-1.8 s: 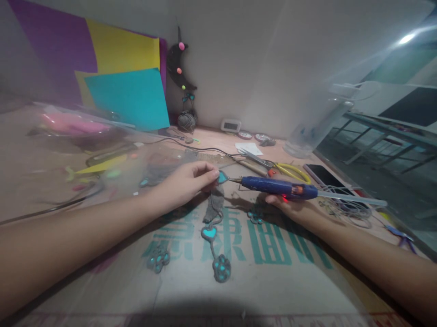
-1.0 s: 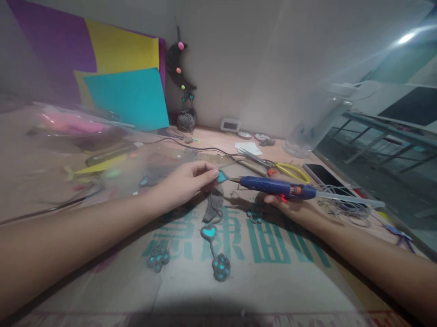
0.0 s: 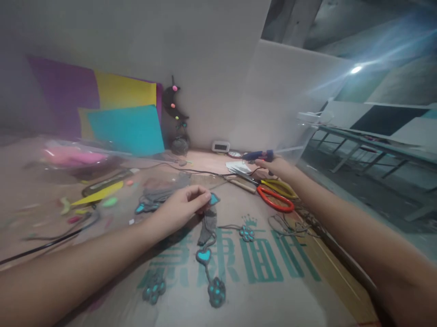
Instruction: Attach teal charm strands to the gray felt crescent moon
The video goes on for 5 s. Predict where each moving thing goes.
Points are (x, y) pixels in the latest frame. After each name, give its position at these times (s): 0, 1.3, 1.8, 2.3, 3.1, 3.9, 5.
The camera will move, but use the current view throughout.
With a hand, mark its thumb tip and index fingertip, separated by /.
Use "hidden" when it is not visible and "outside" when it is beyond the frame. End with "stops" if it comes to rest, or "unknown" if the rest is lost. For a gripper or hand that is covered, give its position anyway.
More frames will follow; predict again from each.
teal and gray heart charm: (214, 199) (216, 204) (218, 207) (218, 208) (219, 210) stops
gray and teal paw charm with short cord: (247, 233) (240, 219) (236, 222) (236, 222) hidden hidden (228, 225)
left hand: (215, 195)/(208, 206) (215, 198)/(211, 206) (217, 202)/(214, 209) (217, 203)/(214, 209) (217, 206)/(214, 208) (218, 205)/(215, 209) (217, 208)/(215, 212)

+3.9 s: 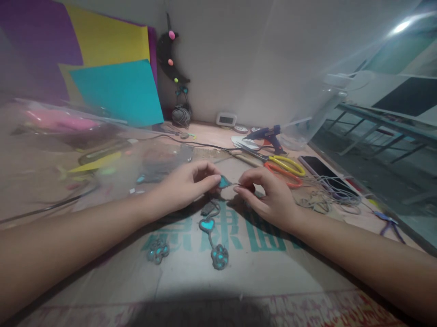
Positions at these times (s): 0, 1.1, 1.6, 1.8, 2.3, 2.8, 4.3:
left hand: (223, 177)/(220, 181) (221, 180)/(219, 184) (221, 180)/(219, 185) (222, 181)/(220, 184) (229, 185)/(227, 182) (233, 193)/(224, 187) (229, 193)/(223, 198)
right hand: (236, 188)/(239, 187) (232, 190)/(226, 183) (233, 188)/(226, 185) (227, 196)/(224, 189) (227, 190)/(229, 192) (230, 188)/(231, 191) (234, 188)/(234, 194)

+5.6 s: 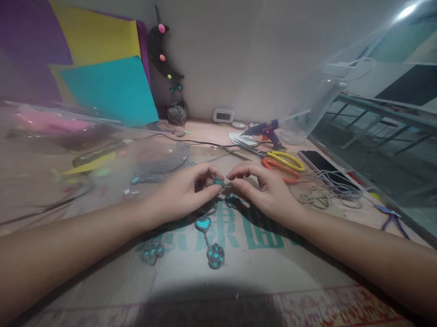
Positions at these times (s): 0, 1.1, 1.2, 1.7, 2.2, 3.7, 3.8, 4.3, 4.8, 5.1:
piece of gray cord: hidden hidden hidden hidden (245, 145) (245, 176) stops
thin wooden-handled craft tool: (241, 155) (241, 155) (241, 155) (241, 155) (241, 155) (296, 159) (300, 133) (246, 178) (241, 182) (239, 185)
left hand: (220, 187)/(221, 183) (226, 187)/(219, 185) (222, 187)/(215, 191) (218, 180)/(213, 187) (219, 174)/(212, 184) (216, 169)/(204, 186) (217, 169)/(205, 186) (216, 171)/(206, 184) (217, 172)/(208, 186) (218, 176)/(207, 188)
right hand: (232, 180)/(230, 181) (226, 188)/(228, 191) (224, 191)/(226, 188) (247, 174)/(243, 164) (274, 136)/(267, 145) (306, 154)/(301, 157) (308, 149)/(289, 141) (274, 188)/(252, 176) (269, 189)/(247, 183) (274, 198)/(248, 189)

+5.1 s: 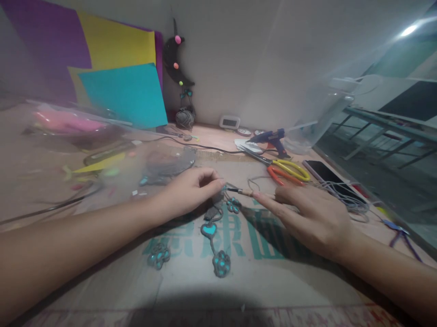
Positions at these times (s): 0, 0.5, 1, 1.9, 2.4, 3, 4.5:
teal and gray heart charm: (224, 187) (225, 187) (225, 187) (227, 188) (226, 186) (226, 187) (231, 179)
piece of gray cord: (253, 184) (253, 184) (253, 184) (253, 184) (253, 184) (253, 184) (251, 195)
thin wooden-handled craft tool: (250, 193) (251, 214) (254, 194) (271, 184) (261, 190) (259, 191) (253, 167)
left hand: (226, 182)/(214, 194) (226, 181)/(215, 194) (226, 181)/(216, 193) (227, 183)/(218, 193) (226, 181)/(220, 192) (226, 181)/(220, 192) (231, 176)/(219, 187)
right hand: (281, 208)/(256, 197) (282, 219)/(258, 207) (279, 205)/(260, 193) (292, 199)/(276, 182) (283, 197)/(267, 191) (279, 199)/(266, 190) (260, 160)/(254, 155)

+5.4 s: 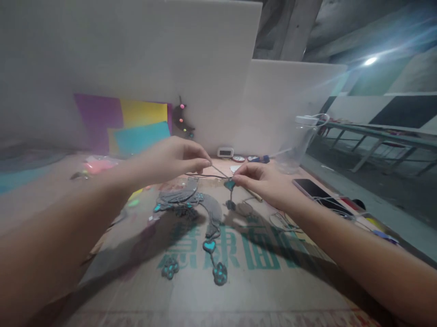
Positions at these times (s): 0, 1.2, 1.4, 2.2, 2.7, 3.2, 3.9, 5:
teal and gray heart charm: (230, 183) (229, 185) (241, 171) (246, 163) (251, 168) (251, 168) (251, 169) (269, 153)
gray and teal paw charm with short cord: (231, 205) (222, 215) (241, 202) (238, 206) (241, 207) (239, 205) (245, 210) (253, 192)
piece of gray cord: (218, 169) (228, 174) (243, 163) (251, 154) (254, 154) (255, 153) (255, 154) (274, 139)
left hand: (211, 164)/(207, 170) (215, 163)/(216, 169) (219, 174)/(238, 200) (243, 217)/(246, 219) (238, 200)/(240, 204) (248, 219)/(248, 202) (244, 208)/(249, 205) (238, 213)/(237, 214)
right hand: (230, 177)/(235, 183) (226, 183)/(220, 193) (240, 165)/(232, 175) (248, 160)/(236, 167) (254, 163)/(234, 173) (252, 163)/(237, 171) (253, 163)/(236, 173) (268, 146)/(251, 158)

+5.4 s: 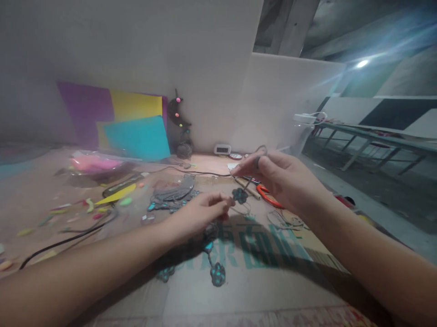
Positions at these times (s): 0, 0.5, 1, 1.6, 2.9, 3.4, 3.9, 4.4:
teal and gray heart charm: (258, 163) (249, 178) (246, 178) (250, 167) stops
gray and teal paw charm with short cord: (240, 195) (235, 215) (233, 211) (239, 207) (236, 213) (239, 211) (239, 207) (236, 207)
piece of gray cord: (262, 147) (256, 164) (252, 163) (255, 154) (251, 158) (256, 155) stops
left hand: (234, 203)/(228, 211) (244, 207)/(232, 217) (237, 197)/(234, 202) (244, 210)/(249, 203) (237, 206)/(242, 189) (244, 210)/(243, 206) (243, 211)/(240, 212) (244, 204)/(237, 215)
right hand: (258, 156)/(242, 169) (250, 175)/(232, 187) (246, 174)/(231, 186) (251, 163)/(237, 175) (248, 168)/(234, 179) (249, 166)/(237, 175) (251, 162)/(239, 171) (249, 166)/(237, 174)

